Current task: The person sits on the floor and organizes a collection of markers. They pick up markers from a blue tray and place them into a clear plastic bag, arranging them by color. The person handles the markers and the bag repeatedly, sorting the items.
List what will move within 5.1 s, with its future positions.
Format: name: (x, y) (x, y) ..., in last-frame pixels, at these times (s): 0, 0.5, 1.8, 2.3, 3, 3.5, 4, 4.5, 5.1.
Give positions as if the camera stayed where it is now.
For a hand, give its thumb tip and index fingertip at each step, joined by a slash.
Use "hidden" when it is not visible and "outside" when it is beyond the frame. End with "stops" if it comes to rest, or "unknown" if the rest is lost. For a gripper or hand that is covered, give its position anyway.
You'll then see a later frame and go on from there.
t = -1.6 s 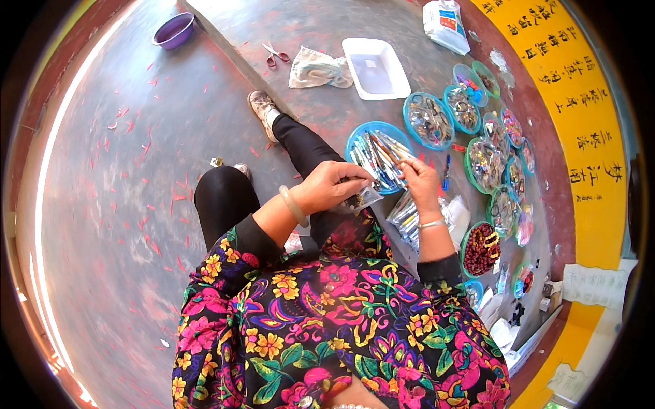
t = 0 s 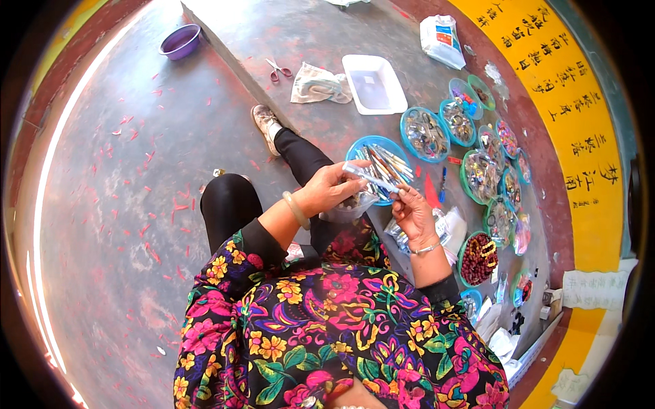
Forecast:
clear plastic bag of markers: (351, 204) (348, 206) (357, 205) (360, 204) (357, 206) (351, 209) (362, 202) (367, 207) (365, 206)
pale blue wrapped marker: (372, 179) (354, 177) (396, 192) (373, 192) hidden hidden hidden hidden hidden
left hand: (362, 182)/(369, 169) (363, 187)/(366, 187) (365, 187)/(369, 186) (366, 185)/(368, 184) (363, 181)/(368, 185) (365, 183)/(366, 185) (357, 218)/(375, 181) (360, 221)/(370, 196) (356, 220)/(368, 191)
right hand: (403, 191)/(398, 186) (352, 181)/(355, 167) (419, 186)/(422, 170) (383, 196)/(383, 186) (382, 202)/(383, 207) (372, 203)/(379, 211) (390, 201)/(392, 215) (392, 205)/(393, 218) (374, 224)/(376, 202)

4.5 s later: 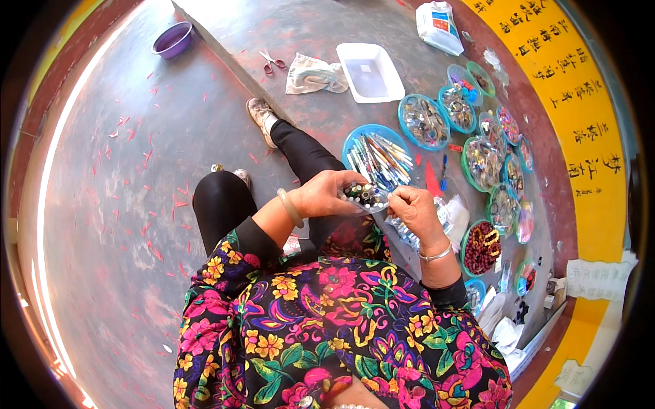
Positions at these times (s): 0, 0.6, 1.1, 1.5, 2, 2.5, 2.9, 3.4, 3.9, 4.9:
cream wrapped marker: hidden hidden hidden hidden (410, 135) (450, 182) (403, 201) (386, 189) (371, 189) (357, 185)
left hand: (358, 213)/(367, 187) (353, 211)/(365, 182) (354, 213)/(361, 185) (356, 211)/(364, 186) (358, 207)/(367, 180) (356, 215)/(369, 185) (358, 213)/(367, 183) (360, 211)/(367, 180) (359, 208)/(363, 176) (358, 206)/(362, 174)
right hand: (390, 195)/(391, 209) (372, 215)/(373, 192) (408, 168)/(408, 163) (393, 148)/(393, 146) (403, 146)/(407, 137) (454, 183)/(466, 159) (406, 203)/(402, 194) (384, 192)/(386, 182) (381, 193)/(386, 176) (368, 197)/(369, 187)

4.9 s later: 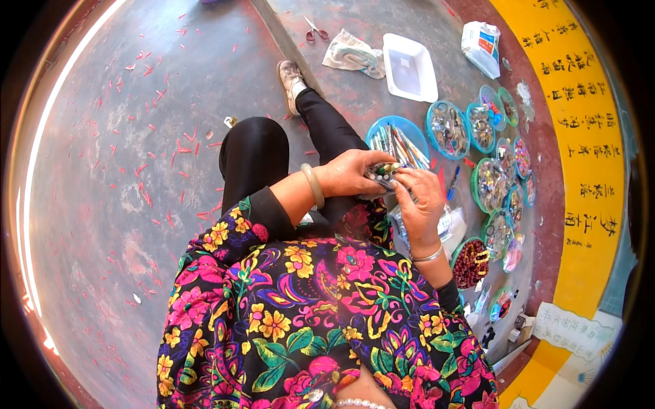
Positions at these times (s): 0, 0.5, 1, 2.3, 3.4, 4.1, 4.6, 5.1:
orange and blue wrapped marker: hidden hidden hidden (463, 204) (438, 192) (414, 179) (387, 177) hidden
left hand: (380, 191)/(391, 161) (380, 194)/(391, 163) (374, 192)/(390, 168) (381, 185)/(391, 165) (362, 180)/(394, 166) (367, 190)/(401, 160) stops
right hand: (396, 184)/(400, 175) (395, 195)/(396, 185) (433, 180)/(432, 174) (482, 196)/(481, 191) (475, 202)/(481, 188) (437, 184)/(448, 170) (393, 183)/(395, 171) (387, 188)/(386, 176)

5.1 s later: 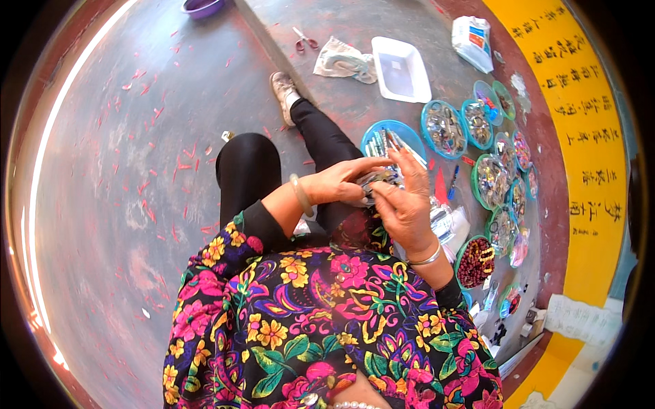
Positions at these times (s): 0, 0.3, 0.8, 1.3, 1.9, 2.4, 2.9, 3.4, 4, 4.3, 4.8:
yellow and white wrapped marker: hidden hidden hidden hidden (421, 159) (456, 185) (397, 196) (392, 195) hidden hidden hidden
right hand: (379, 194)/(377, 182) (377, 199)/(376, 189) (410, 184)/(412, 177) (399, 154)/(399, 154) (411, 172)/(414, 165) (448, 187)/(451, 171) (390, 200)/(391, 188) (392, 203)/(397, 181) (434, 167)/(432, 161) (408, 182)/(410, 178) (407, 182)/(406, 179)

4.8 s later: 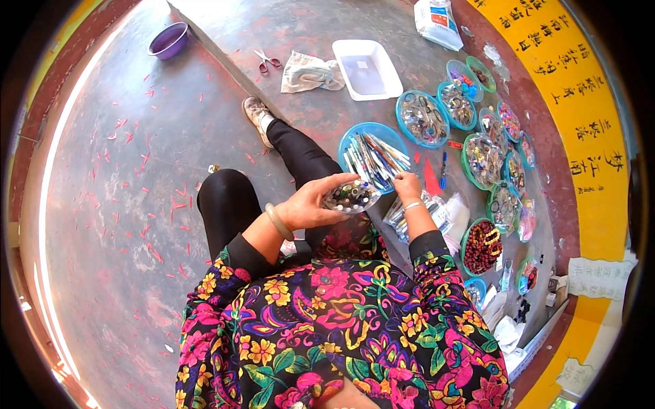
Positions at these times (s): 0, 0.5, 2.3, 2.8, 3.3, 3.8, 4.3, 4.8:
blue and white marker: hidden (418, 185) (388, 192) (364, 195) hidden hidden hidden hidden
right hand: (395, 181)/(395, 178) (439, 188)/(435, 188) (407, 189)/(412, 167) (367, 199)/(366, 187) (361, 204)/(357, 192) (361, 207)/(359, 193) (409, 173)/(412, 171) (413, 180)/(413, 179)

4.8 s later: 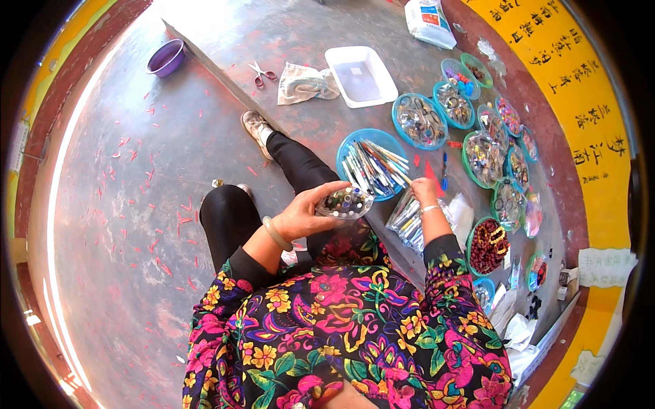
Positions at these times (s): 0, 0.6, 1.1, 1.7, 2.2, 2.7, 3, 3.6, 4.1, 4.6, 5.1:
tan wrapped marker: (400, 174) (344, 177) (323, 175) (391, 169) (358, 204) (345, 208) (345, 203) hidden hidden hidden hidden
left hand: (340, 224)/(351, 186) (326, 180)/(339, 171) (329, 183)/(342, 180) (334, 196)/(344, 180) (342, 230)/(351, 184) (343, 228)/(351, 184) (343, 227)/(350, 181) stops
right hand: (412, 183)/(412, 182) (373, 186)/(366, 190) (330, 173)/(327, 168) (411, 155)/(417, 138) (370, 203)/(374, 187) (352, 207)/(353, 193) (344, 209)/(343, 198) (350, 215)/(344, 203) (350, 216)/(345, 203) (407, 183)/(407, 175) (402, 179)/(401, 178)

